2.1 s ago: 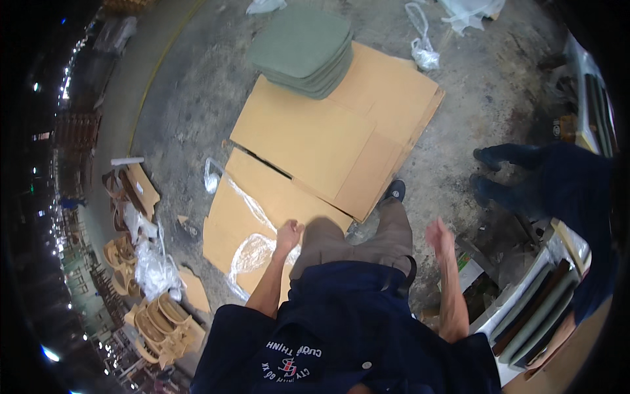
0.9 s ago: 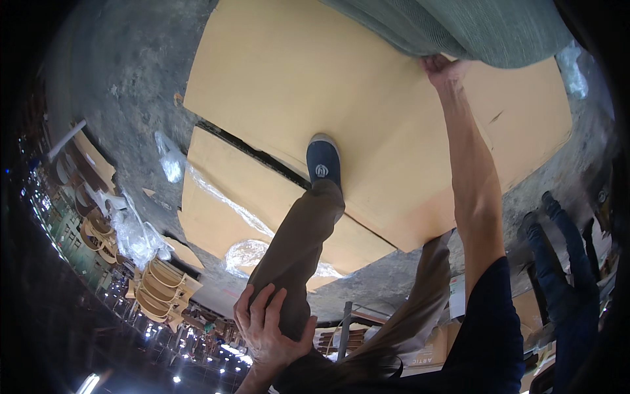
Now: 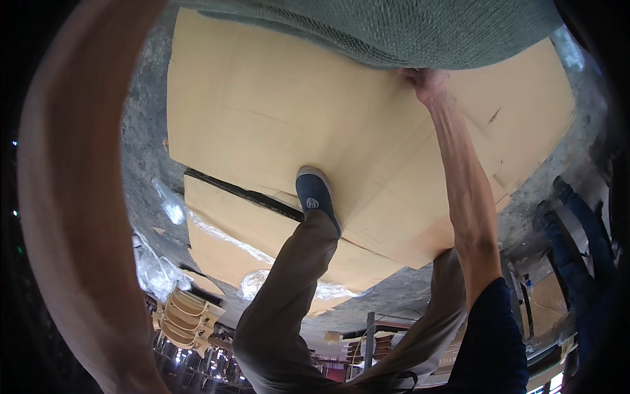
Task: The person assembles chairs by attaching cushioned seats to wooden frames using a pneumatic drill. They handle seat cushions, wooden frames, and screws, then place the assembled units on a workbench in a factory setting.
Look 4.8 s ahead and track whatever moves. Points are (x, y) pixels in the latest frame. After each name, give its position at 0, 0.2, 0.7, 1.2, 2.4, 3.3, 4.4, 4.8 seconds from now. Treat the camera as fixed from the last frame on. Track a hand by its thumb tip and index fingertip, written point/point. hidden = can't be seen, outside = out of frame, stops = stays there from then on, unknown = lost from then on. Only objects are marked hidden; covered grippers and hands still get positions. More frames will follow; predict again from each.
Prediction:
green seat cushion: (433, 25) (442, 18) (398, 32) (477, 260) (480, 304) outside outside outside
stack of green seat cushions: (364, 47) (370, 48) (382, 80) hidden hidden (483, 355) stops
right hand: (433, 37)/(401, 50) (430, 41)/(406, 36) (419, 63)/(409, 57) (439, 260)/(431, 250) (482, 299)/(510, 270) outside/(429, 393) outside outside

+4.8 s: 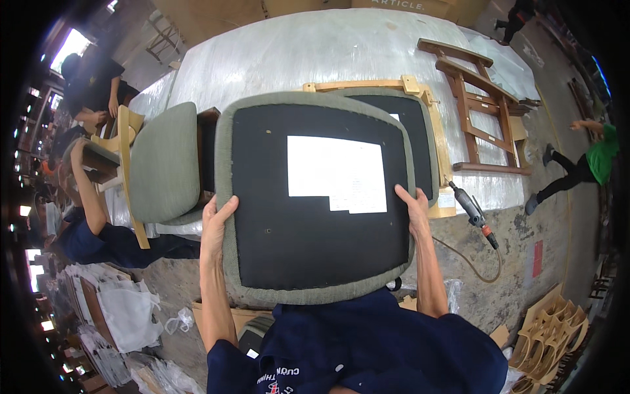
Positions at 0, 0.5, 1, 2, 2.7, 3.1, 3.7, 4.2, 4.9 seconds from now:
green seat cushion: (315, 195) (329, 176) (314, 129) (341, 37) stops
dark wooden chair frame: (484, 110) (484, 110) (484, 110) (484, 110) (484, 110) (468, 95) (470, 77) (432, 61) (384, 112)
left hand: (235, 199)/(239, 190) (249, 176)/(241, 174) (213, 138)/(215, 130) (283, 56)/(274, 57) (320, 162)/(318, 159) (335, 169)/(330, 167) (348, 177)/(341, 175) (321, 63)/(330, 72) (338, 98)/(341, 90)
right hand: (398, 188)/(403, 187) (403, 166)/(410, 164) (390, 110)/(393, 110) (345, 106)/(342, 105) (480, 137)/(487, 139) (477, 115)/(471, 124) (476, 100)/(477, 102) (469, 100)/(469, 100) (413, 148)/(413, 149)

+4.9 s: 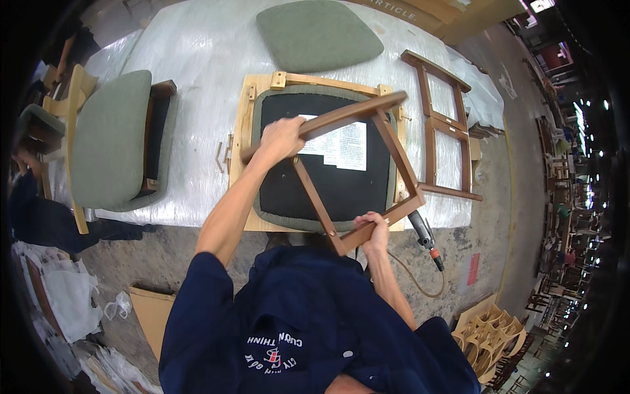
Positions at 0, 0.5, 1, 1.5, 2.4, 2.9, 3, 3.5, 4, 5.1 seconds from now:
dark wooden chair frame: (346, 165) (341, 163) (341, 151) (336, 142) (332, 138) stops
pneumatic drill with hose: (423, 234) (423, 234) (423, 234) (423, 234) (423, 234) (423, 234) (423, 234) (423, 234) (423, 234) (434, 199)
left hand: (295, 139)/(301, 126) (313, 168)/(287, 151) (302, 158)/(294, 148) (298, 151)/(288, 135) (296, 149)/(287, 132) (295, 142)/(286, 135) (295, 146)/(285, 141) (329, 178)/(317, 150) (323, 202)/(331, 187) (325, 198)/(332, 186)
right hand: (369, 214)/(368, 212) (365, 194)/(381, 192) (383, 148)/(389, 149) (388, 125)/(382, 133) (387, 123)/(384, 133) (382, 126)/(384, 132) (379, 130)/(384, 131) (384, 175)/(392, 171) (429, 220)/(431, 219) (422, 178)/(422, 178)

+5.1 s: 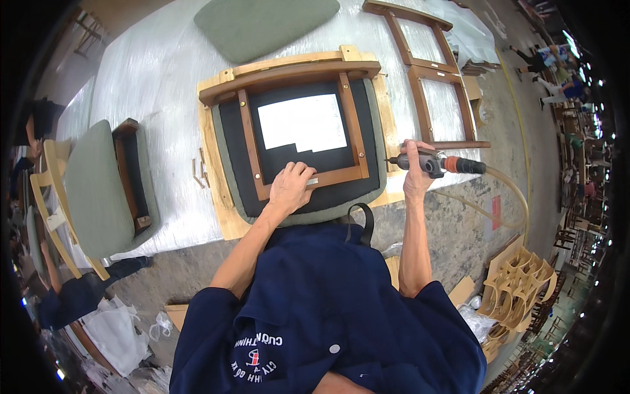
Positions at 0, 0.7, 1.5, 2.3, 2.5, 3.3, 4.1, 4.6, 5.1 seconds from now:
dark wooden chair frame: (298, 122) (299, 127) (301, 125) (297, 112) (301, 109) (295, 112) stops
pneumatic drill with hose: (431, 164) (414, 159) (398, 150) (290, 154) (290, 157) (275, 163) (265, 60) (256, 60) (256, 58)
left hand: (310, 187)/(314, 173) (311, 186)/(314, 172) (314, 189)/(317, 172) (323, 178)/(318, 160) (315, 170)/(313, 158) (320, 177)/(317, 159) (321, 185)/(323, 175) stops
right hand: (410, 145)/(411, 144) (394, 138)/(394, 137) (361, 133)/(360, 129) (251, 161)/(256, 153) (251, 163)/(256, 155) (238, 175)/(240, 169) (235, 68)/(241, 65) (228, 74)/(234, 70) (223, 69)/(229, 65)

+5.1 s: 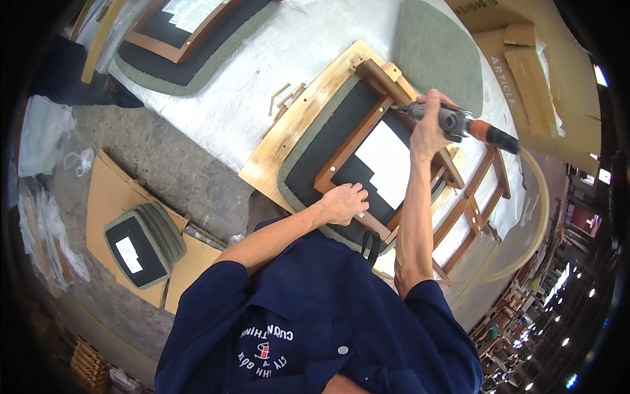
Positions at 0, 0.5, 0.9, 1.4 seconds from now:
pneumatic drill with hose: (455, 122) (479, 204) (477, 208) (479, 202)
right hand: (432, 93)/(433, 93) (475, 182)/(474, 183) (477, 187)/(474, 187) (475, 181)/(473, 182)

